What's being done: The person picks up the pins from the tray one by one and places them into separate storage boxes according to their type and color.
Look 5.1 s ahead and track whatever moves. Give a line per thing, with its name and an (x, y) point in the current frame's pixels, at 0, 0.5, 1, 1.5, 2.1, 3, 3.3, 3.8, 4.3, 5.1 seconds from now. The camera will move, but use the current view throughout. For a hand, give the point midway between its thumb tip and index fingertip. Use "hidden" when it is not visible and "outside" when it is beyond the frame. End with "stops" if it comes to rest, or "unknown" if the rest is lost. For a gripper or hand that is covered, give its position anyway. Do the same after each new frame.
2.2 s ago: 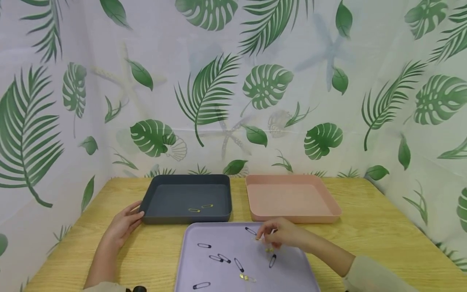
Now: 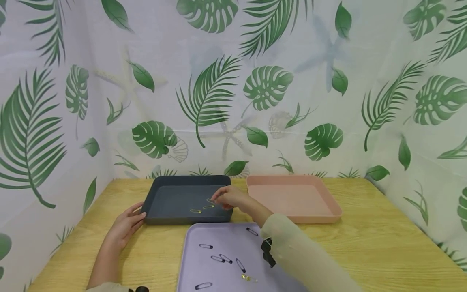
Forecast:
gold safety pin: (211, 201) (205, 200) (203, 203) (200, 207) (204, 209) stops
right hand: (223, 197) (217, 197) (216, 199) (213, 202) (215, 202) (241, 205) (258, 216) (280, 229) (284, 236) (283, 239)

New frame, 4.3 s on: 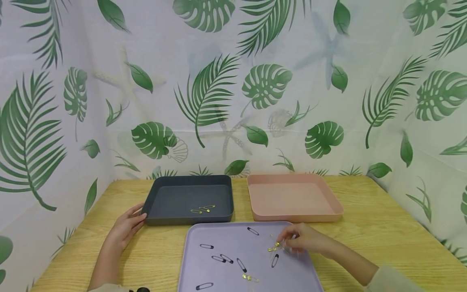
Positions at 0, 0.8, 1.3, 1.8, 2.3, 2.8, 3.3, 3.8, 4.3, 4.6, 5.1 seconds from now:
gold safety pin: (280, 247) (280, 246) (280, 245) (279, 247) (279, 246) (279, 248) (279, 247) (277, 243) (272, 233) (266, 229) (257, 221)
right hand: (285, 235) (284, 238) (285, 237) (285, 240) (287, 240) (288, 240) (285, 239) (286, 233) (280, 225) (274, 221) (264, 214)

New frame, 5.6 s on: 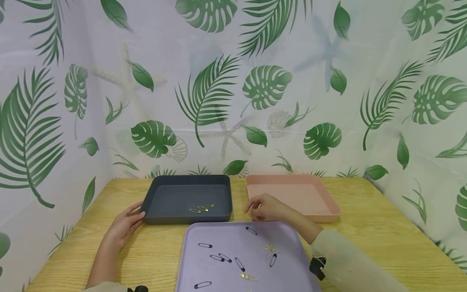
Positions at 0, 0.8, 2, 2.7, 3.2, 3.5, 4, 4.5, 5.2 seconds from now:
gold safety pin: (242, 213) (227, 208) (200, 205) (201, 208) stops
right hand: (255, 208) (237, 203) (211, 200) (212, 203) (214, 201) (215, 198) (229, 199) (252, 211) (273, 228)

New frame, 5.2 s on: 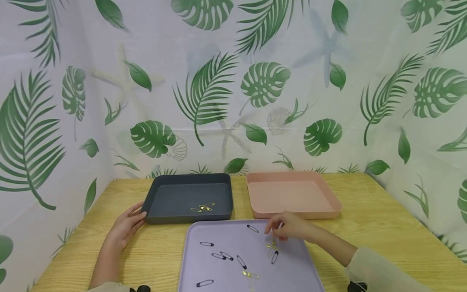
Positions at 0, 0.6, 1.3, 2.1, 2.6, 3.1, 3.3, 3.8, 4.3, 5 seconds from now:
gold safety pin: (271, 246) (271, 246) (272, 246) (273, 248) (272, 244) (269, 240) (266, 237) (259, 226) (248, 218) (232, 208)
right hand: (274, 226) (280, 238) (280, 237) (280, 238) (280, 235) (278, 229) (275, 226) (265, 217) (255, 211) (243, 204)

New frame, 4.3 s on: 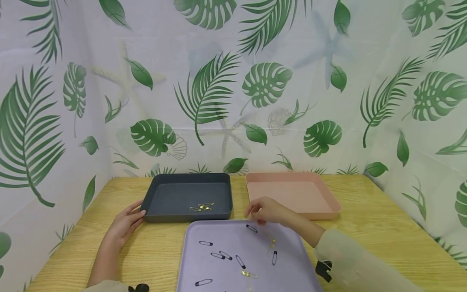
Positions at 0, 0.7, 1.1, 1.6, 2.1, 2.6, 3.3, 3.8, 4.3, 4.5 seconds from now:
gold safety pin: (247, 218) (232, 208) (226, 205) (215, 202) (206, 200) (204, 205) stops
right hand: (255, 211) (242, 203) (237, 200) (226, 197) (218, 195) (217, 199) (215, 200) (216, 198) (225, 199) (230, 201)

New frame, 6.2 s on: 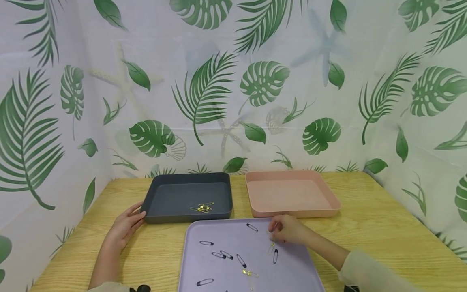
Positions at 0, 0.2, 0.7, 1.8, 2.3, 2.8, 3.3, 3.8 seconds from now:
gold safety pin: (272, 238) (272, 237) (269, 236) (256, 228) (245, 220) (232, 211) (220, 201) (210, 197)
right hand: (275, 227) (275, 228) (276, 228) (265, 218) (253, 213) (241, 204) (231, 196) (221, 193)

